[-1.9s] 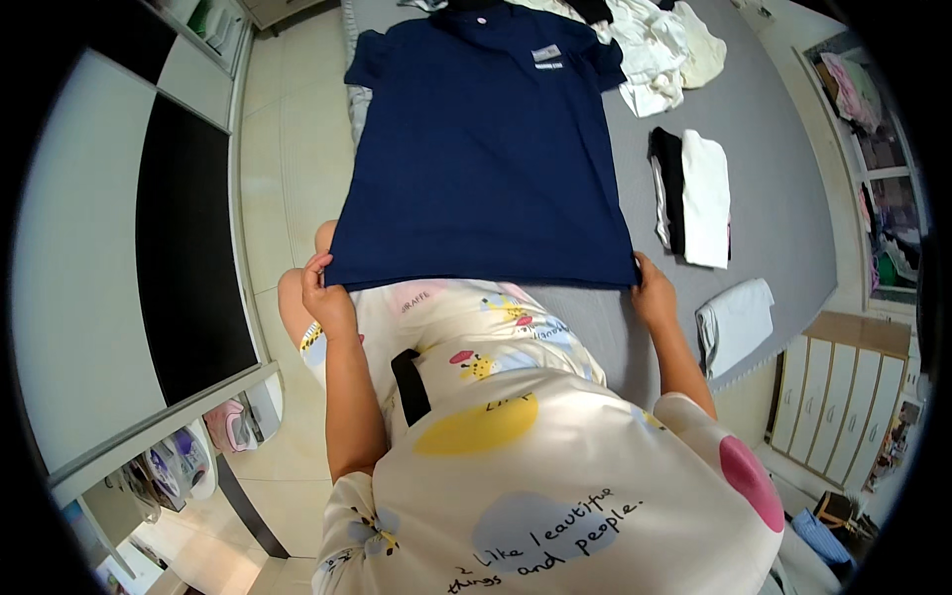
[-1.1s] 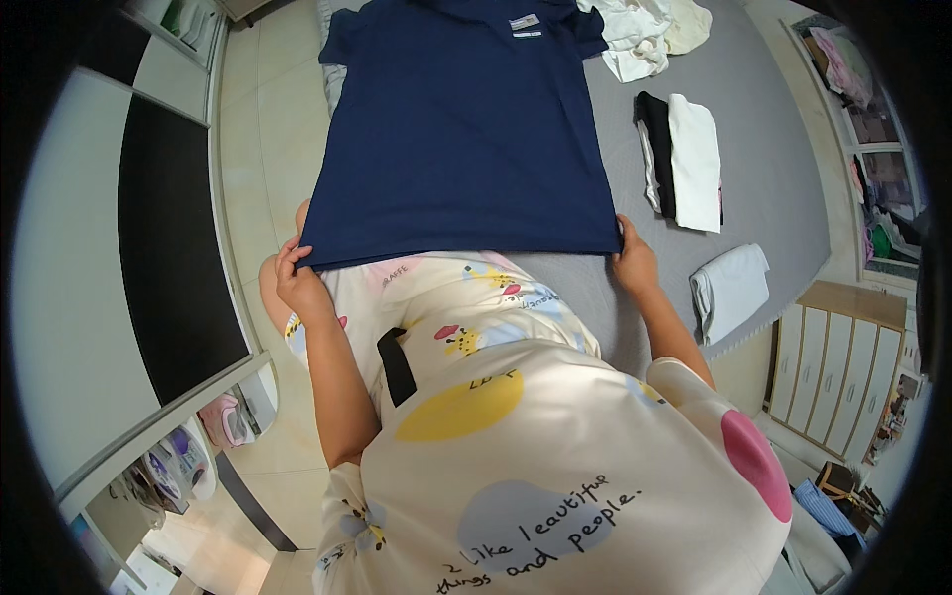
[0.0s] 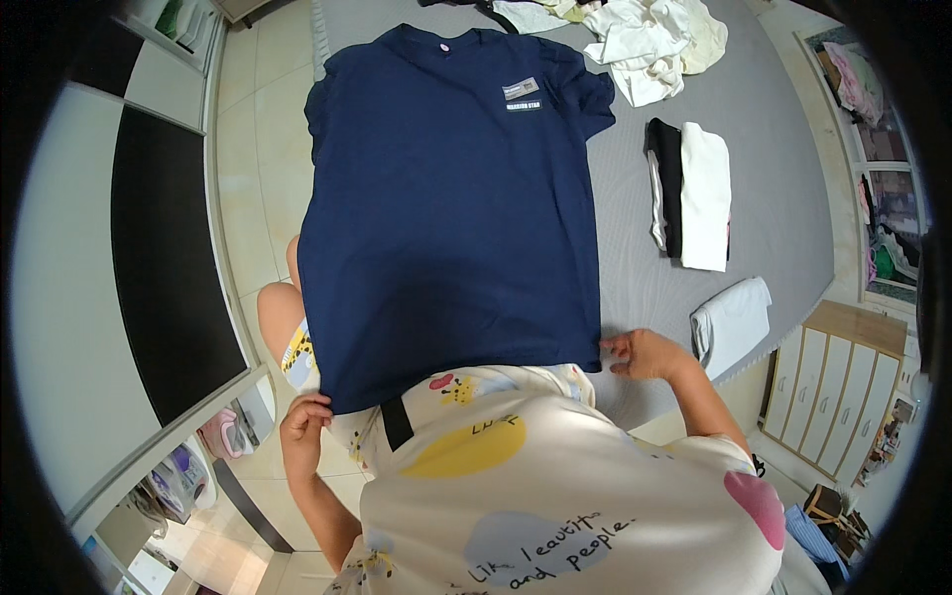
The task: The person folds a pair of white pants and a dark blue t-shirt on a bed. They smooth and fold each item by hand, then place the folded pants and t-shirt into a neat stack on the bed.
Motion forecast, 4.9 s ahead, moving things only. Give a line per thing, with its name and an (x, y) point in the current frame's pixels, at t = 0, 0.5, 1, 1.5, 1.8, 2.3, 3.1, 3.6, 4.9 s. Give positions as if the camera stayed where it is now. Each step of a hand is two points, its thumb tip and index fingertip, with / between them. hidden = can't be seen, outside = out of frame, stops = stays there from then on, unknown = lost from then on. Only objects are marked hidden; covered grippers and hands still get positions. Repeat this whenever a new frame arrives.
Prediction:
dark blue t-shirt: (451, 211) (454, 206) (465, 202) (458, 183) (458, 183) (458, 184) (473, 196) (472, 199) (463, 186)
left hand: (318, 413)/(323, 414) (328, 232)/(331, 212) (430, 198)/(415, 144) (433, 203)/(420, 148) (442, 203)/(435, 152) (498, 273)/(524, 235) (382, 155)/(355, 134) (464, 215)/(470, 174) (519, 247)/(518, 245)
right hand: (620, 364)/(603, 339) (581, 97)/(604, 89) (642, 126)/(652, 120) (455, 141)/(456, 105) (498, 88)/(507, 59) (550, 39)/(558, 39) (595, 166)/(614, 146) (632, 121)/(644, 126) (631, 110)/(626, 117)

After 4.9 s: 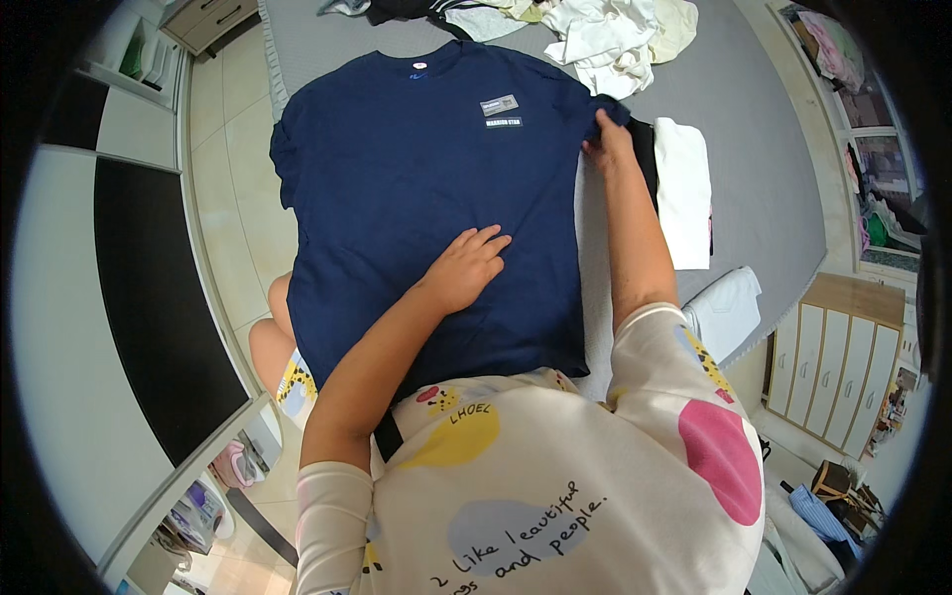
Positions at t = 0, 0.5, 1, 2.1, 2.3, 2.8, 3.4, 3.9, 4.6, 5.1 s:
dark blue t-shirt: (434, 208) (439, 209) (428, 212) (429, 212) (430, 211) (429, 206) (427, 209) (434, 216) (418, 237) (415, 212)
left hand: (493, 269)/(492, 266) (497, 280)/(495, 264) (496, 276)/(496, 261) (493, 266)/(495, 257) (494, 264)/(496, 253) (498, 166)/(496, 178) (484, 136)/(475, 137) (560, 178)/(545, 181) (412, 159)/(411, 165) (295, 182)/(310, 191)
right hand: (600, 109)/(596, 116) (598, 109)/(589, 108) (544, 177)/(534, 151) (571, 178)/(573, 170) (581, 186)/(579, 180) (564, 78)/(536, 67) (556, 79)/(553, 66) (520, 110)/(516, 84) (522, 107)/(534, 81) (369, 137)/(364, 98)

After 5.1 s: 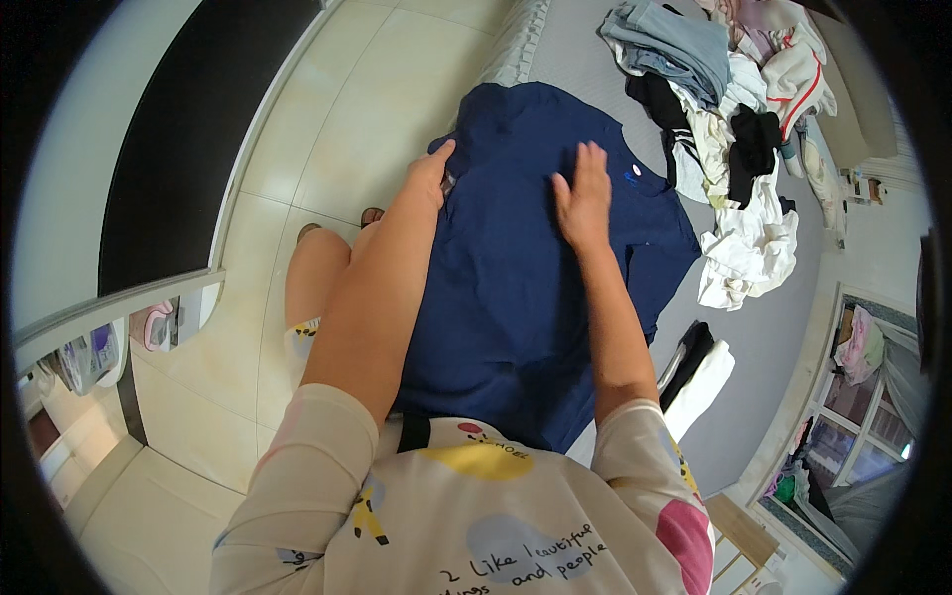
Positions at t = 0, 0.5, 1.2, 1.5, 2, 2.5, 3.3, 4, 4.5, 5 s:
dark blue t-shirt: (524, 260) (534, 271) (545, 270) (539, 265) (524, 270) (552, 277) (543, 280) (600, 243) (572, 246) (573, 247)
left hand: (451, 138)/(448, 154) (544, 218)/(539, 211) (524, 232)/(524, 175) (517, 184)/(495, 158) (480, 176)/(468, 178) (494, 161)/(491, 138) (545, 57)/(538, 46) (594, 31)/(596, 16) (420, 208)/(434, 193) (439, 183)/(424, 172)
right hand: (557, 178)/(584, 147) (528, 136)/(538, 112) (570, 136)/(587, 104) (546, 121)/(561, 104) (532, 80)/(543, 87) (558, 203)/(574, 179) (704, 235)/(709, 240) (752, 260)/(754, 257) (626, 360)/(635, 345) (629, 346)/(640, 343)

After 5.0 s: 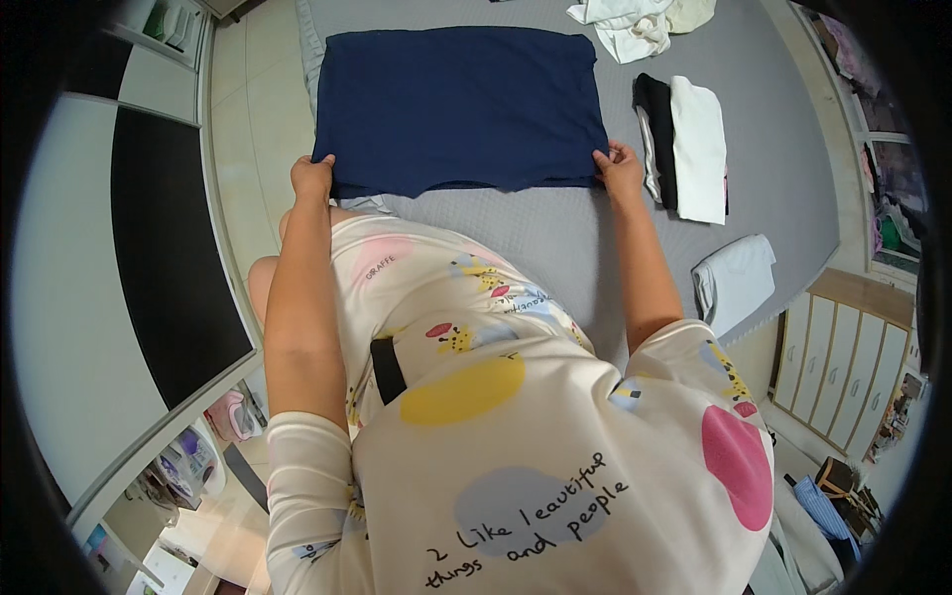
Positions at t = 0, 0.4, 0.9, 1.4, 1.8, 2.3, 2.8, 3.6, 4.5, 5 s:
dark blue t-shirt: (461, 110) (461, 111) (457, 119) (456, 125) (466, 127) (473, 135) (462, 129) (455, 114) stops
left hand: (333, 155)/(323, 158) (332, 158)/(319, 170) (324, 164)/(311, 172) (333, 60)/(320, 77) (326, 59)/(315, 72) (386, 58)/(360, 41) (425, 96)/(411, 63) (404, 62)/(387, 40) (363, 97)/(344, 72) (398, 132)/(364, 104)
right hand: (594, 151)/(606, 143) (597, 148)/(613, 141) (587, 143)/(603, 134) (570, 42)/(593, 62) (591, 43)/(600, 56) (589, 39)/(601, 51) (573, 35)/(594, 35) (570, 76)/(599, 59) (552, 53)/(576, 33) (517, 102)/(547, 73)

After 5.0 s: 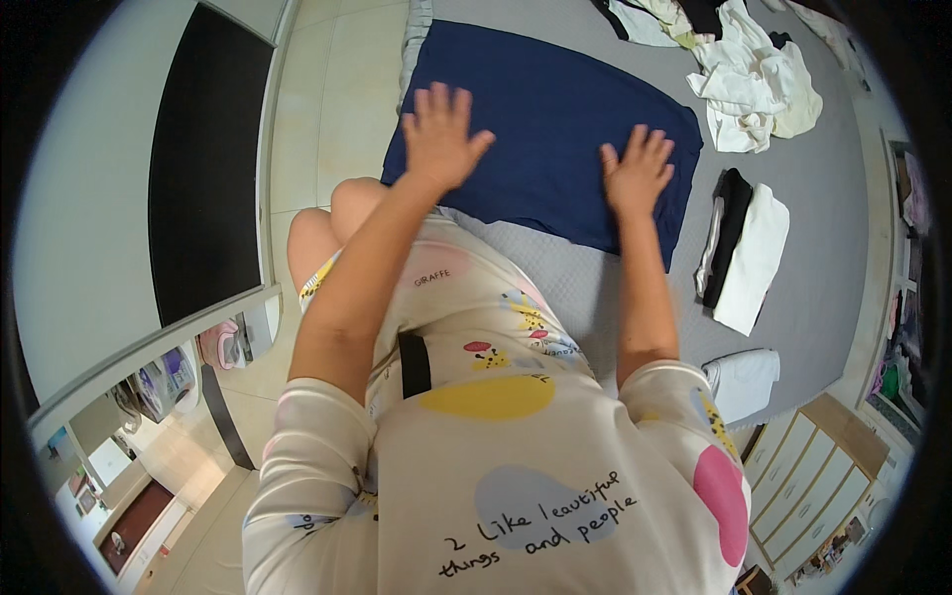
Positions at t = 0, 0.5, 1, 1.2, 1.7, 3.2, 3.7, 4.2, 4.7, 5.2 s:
dark blue t-shirt: (543, 137) (547, 130) (542, 135) (542, 132) (554, 142) (589, 153) (592, 152) stops
left hand: (484, 136)/(459, 94) (439, 130)/(396, 120) (413, 136)/(386, 127) (418, 144)/(402, 141) (416, 133)/(408, 131) (556, 218)/(566, 208) (529, 173)/(528, 137) (537, 194)/(529, 150) (537, 198)/(524, 152) (481, 183)/(480, 167)
right hand: (608, 148)/(646, 131) (638, 197)/(666, 180) (512, 85)/(527, 57) (498, 63)/(514, 40) (476, 148)/(490, 113) (563, 114)/(579, 105) (573, 120)/(595, 109) (509, 87)/(525, 56) (500, 88)/(518, 57) (492, 176)/(503, 132)

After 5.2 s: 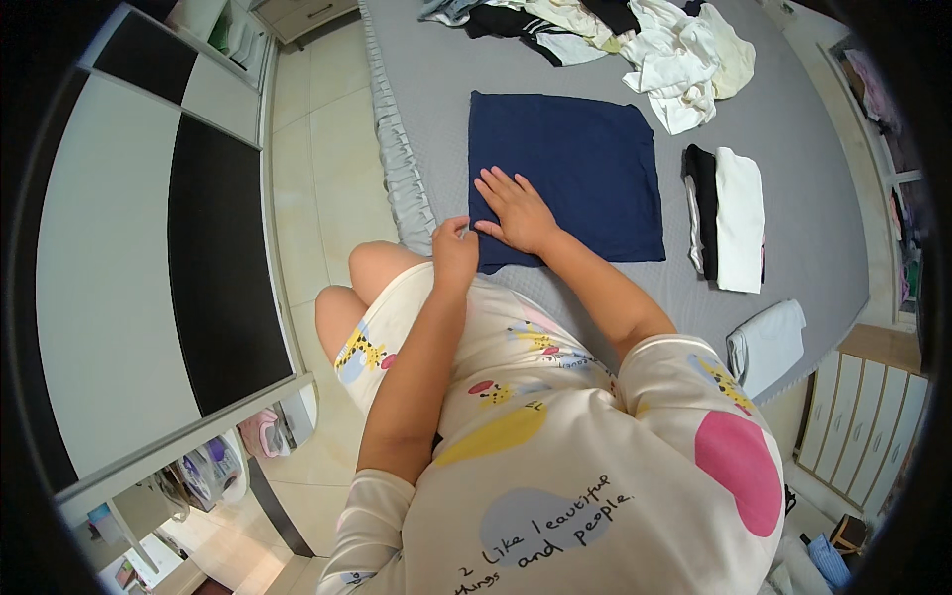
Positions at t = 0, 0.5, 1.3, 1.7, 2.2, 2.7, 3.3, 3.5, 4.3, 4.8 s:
dark blue t-shirt: (565, 176) (560, 178) (569, 180) (568, 179) (567, 176) (544, 180) (563, 184) stops
left hand: (473, 233)/(469, 219) (470, 216)/(461, 212) (496, 233)/(481, 228) (500, 229)/(495, 218) (496, 230)/(495, 228) (463, 236)/(476, 231) (471, 232)/(482, 227) (471, 232)/(482, 227) (499, 239)/(501, 234) (524, 278)/(515, 262)
right hand: (480, 224)/(480, 182) (485, 270)/(477, 258) (480, 130)/(495, 101) (468, 182)/(497, 149) (476, 170)/(488, 143) (472, 147)/(473, 126) (597, 165)/(593, 159) (589, 150)/(590, 147) (601, 198)/(617, 183) (594, 199)/(603, 171)

